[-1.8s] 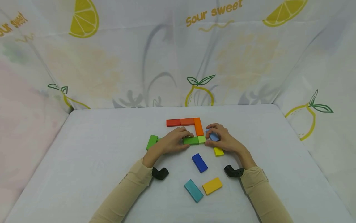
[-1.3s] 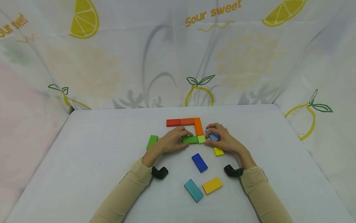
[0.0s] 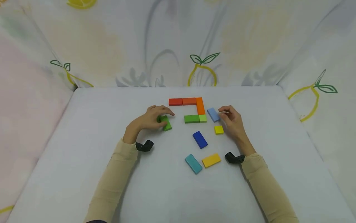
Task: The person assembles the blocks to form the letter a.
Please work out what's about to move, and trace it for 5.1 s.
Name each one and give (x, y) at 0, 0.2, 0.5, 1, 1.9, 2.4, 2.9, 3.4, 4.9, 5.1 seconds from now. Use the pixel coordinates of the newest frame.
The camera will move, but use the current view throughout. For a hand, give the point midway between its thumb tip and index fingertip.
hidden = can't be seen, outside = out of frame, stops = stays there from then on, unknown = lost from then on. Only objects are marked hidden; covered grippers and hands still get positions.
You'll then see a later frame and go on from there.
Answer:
green rectangular block: (166, 123) (166, 123) (165, 122) (165, 122) (173, 121) (175, 120) stops
left hand: (167, 119) (166, 121) (165, 123) (164, 126) (173, 123) (177, 122) stops
right hand: (218, 112) (219, 116) (218, 117) (217, 118) (217, 119) (217, 121) stops

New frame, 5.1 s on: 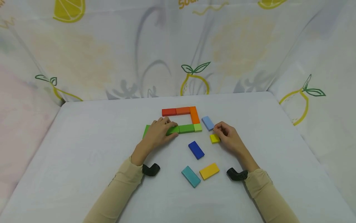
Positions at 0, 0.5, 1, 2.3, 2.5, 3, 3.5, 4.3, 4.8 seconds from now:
green rectangular block: (146, 130) (146, 130) (146, 130) (152, 137) (151, 137) (151, 137) (152, 138) (155, 140) (155, 140)
left hand: (174, 131) (172, 129) (152, 123) (149, 133) (149, 133) (150, 132) (151, 134) (152, 136) (152, 137)
right hand: (211, 130) (211, 131) (211, 131) (210, 132) (210, 132) (209, 133) (197, 146) (189, 181) (186, 185)

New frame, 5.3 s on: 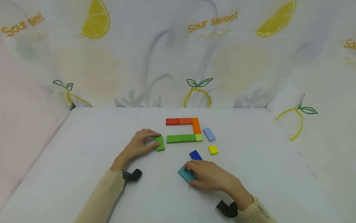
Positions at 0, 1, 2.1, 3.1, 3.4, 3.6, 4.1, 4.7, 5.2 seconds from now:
teal rectangular block: (187, 175) (183, 167) (177, 162) (173, 161) (171, 159) stops
right hand: (183, 180) (181, 172) (174, 165) (169, 163) (169, 162) (168, 162) stops

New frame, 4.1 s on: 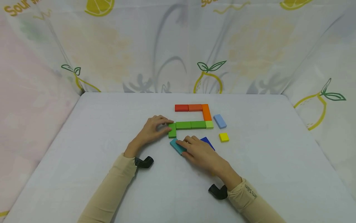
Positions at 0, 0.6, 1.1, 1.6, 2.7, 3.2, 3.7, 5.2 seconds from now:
left hand: (169, 127) (169, 127) (169, 127) (169, 127) (169, 127) (169, 127) (169, 127) (183, 151)
right hand: (176, 149) (176, 147) (176, 148) (177, 148) (179, 149) (179, 148) (191, 138) (197, 148)

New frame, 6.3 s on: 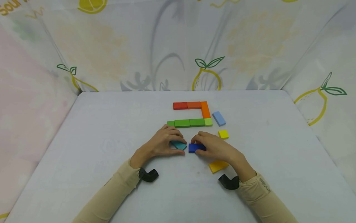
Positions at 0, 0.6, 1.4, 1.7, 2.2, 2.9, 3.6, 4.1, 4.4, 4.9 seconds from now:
small yellow square block: (224, 134) (224, 134) (224, 134) (224, 134) (224, 134) (224, 134) (223, 135) (220, 137) (218, 137) (214, 138)
left hand: (182, 150) (182, 150) (182, 150) (182, 150) (185, 147) (202, 166) (204, 155) (198, 149) stops
right hand: (190, 149) (189, 150) (189, 151) (189, 151) (198, 141) (219, 132) (221, 136) (218, 138) (216, 138) (211, 139)

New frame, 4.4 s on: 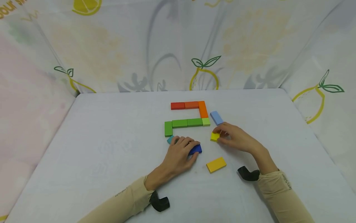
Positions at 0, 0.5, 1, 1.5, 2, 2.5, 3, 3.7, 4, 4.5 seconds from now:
small yellow square block: (215, 136) (211, 138) (206, 140) stops
right hand: (213, 138) (209, 139) (204, 141) (203, 142) (202, 143) (207, 143) (212, 126) (212, 120) (214, 121) (215, 122)

